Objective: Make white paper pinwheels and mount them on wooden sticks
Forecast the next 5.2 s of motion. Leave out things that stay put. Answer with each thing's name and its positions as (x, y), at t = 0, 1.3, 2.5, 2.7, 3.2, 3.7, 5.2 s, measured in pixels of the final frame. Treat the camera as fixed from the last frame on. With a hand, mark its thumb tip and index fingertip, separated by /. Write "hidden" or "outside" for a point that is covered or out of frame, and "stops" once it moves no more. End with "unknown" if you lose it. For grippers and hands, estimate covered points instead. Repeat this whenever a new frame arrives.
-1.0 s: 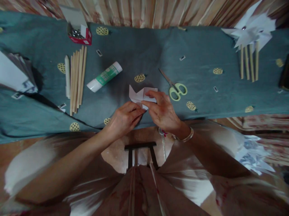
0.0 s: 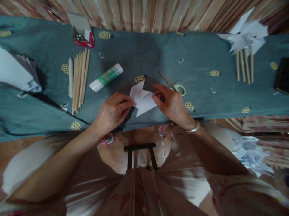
left hand: (131, 106)/(135, 106) (137, 116)/(140, 116) (137, 117)/(137, 118) (138, 117)/(143, 112) (139, 118)/(144, 114) (140, 119)/(146, 115) (139, 118)/(146, 116)
right hand: (154, 97)/(150, 87) (146, 108)/(135, 108) (149, 108)/(146, 110) (146, 105)/(144, 108) (146, 107)/(143, 107) (147, 109)/(142, 107) (147, 109)/(148, 111)

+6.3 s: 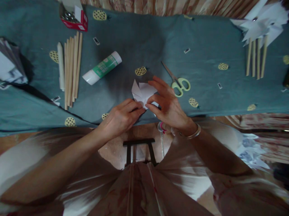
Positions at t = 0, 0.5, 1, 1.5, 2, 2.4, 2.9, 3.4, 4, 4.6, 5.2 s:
white paper pinwheel: (145, 98) (145, 97) (143, 95) (143, 96) (144, 93) (137, 89) (135, 81) (139, 82) (140, 77) (132, 64) (127, 60)
left hand: (140, 114)/(146, 112) (141, 114)/(145, 112) (140, 113)/(145, 113) (141, 113)/(144, 111) (131, 95)/(131, 93) (136, 96)/(134, 88) (134, 87)/(130, 78) (138, 87)/(134, 75) (140, 83)/(135, 75) (131, 66)/(130, 69) (130, 66)/(129, 66)
right hand: (146, 104)/(143, 106) (147, 104)/(142, 104) (147, 107)/(135, 102) (147, 111)/(137, 102) (149, 104)/(141, 102) (137, 109)/(131, 96) (144, 93)/(140, 61) (148, 63)/(148, 68) (141, 77)/(143, 70) (153, 75)/(147, 64) (136, 81)/(135, 83)

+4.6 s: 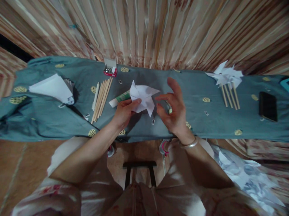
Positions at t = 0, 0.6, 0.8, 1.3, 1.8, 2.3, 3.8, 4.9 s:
white paper pinwheel: (144, 98) (141, 96) (141, 96) (141, 97) (143, 98) (143, 98) (145, 97) (147, 105)
left hand: (143, 99)/(142, 100) (142, 99)/(142, 99) (143, 100)/(143, 98) (143, 99)/(143, 100) (146, 100)/(144, 100) (148, 100)/(145, 100) (142, 102)/(144, 101) (149, 107)/(147, 106)
right hand: (156, 105)/(153, 100) (145, 108)/(145, 109) (147, 105)/(147, 106) (149, 107)/(145, 103) (148, 104)/(148, 105) (149, 104)/(148, 105) (155, 100)/(153, 101) (150, 101)/(150, 104)

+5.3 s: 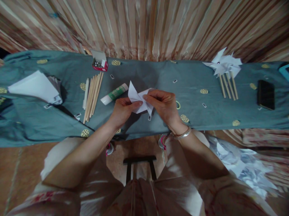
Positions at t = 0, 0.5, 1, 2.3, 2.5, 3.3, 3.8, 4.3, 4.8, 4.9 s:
white paper pinwheel: (141, 100) (141, 100) (140, 100) (138, 97) (139, 99) (140, 100) (140, 99) (139, 99) (133, 94) (129, 93)
left hand: (144, 102)/(142, 102) (145, 101)/(142, 102) (145, 101)/(142, 102) (139, 98)/(137, 98) (142, 100)/(139, 100) (140, 102)/(139, 100) (142, 101)/(140, 99) (140, 101)/(139, 99) (134, 96)/(133, 95) (130, 94)/(129, 93)
right hand: (143, 96)/(144, 101) (143, 96)/(144, 101) (143, 97)/(143, 102) (144, 95)/(146, 90) (139, 99)/(143, 89) (139, 99)/(143, 90) (139, 99)/(143, 91) (138, 99)/(143, 92) (147, 89)/(146, 86) (150, 86)/(146, 86)

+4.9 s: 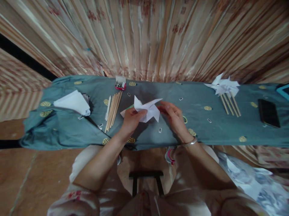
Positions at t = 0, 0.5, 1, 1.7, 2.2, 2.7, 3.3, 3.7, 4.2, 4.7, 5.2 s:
white paper pinwheel: (148, 109) (131, 105) (120, 104) (117, 102) (115, 98) (128, 101) (135, 104) (135, 104) (141, 108) (144, 112) (145, 113)
left hand: (148, 111)/(147, 109) (133, 106)/(132, 105) (121, 105)/(121, 104) (118, 103)/(118, 101) (116, 99)/(116, 98) (129, 102)/(128, 100) (137, 104)/(135, 104) (138, 104)/(136, 105) (143, 107)/(141, 106) (148, 112)/(145, 111) (148, 113)/(146, 111)
right hand: (165, 105)/(160, 104) (149, 107)/(150, 108) (120, 84)/(118, 86) (119, 85)/(119, 87) (143, 103)/(142, 104) (153, 116)/(150, 116) (149, 120)/(148, 122) (149, 121)/(149, 125) (151, 115)/(149, 116) (148, 115)/(147, 116) (148, 116)/(148, 116)

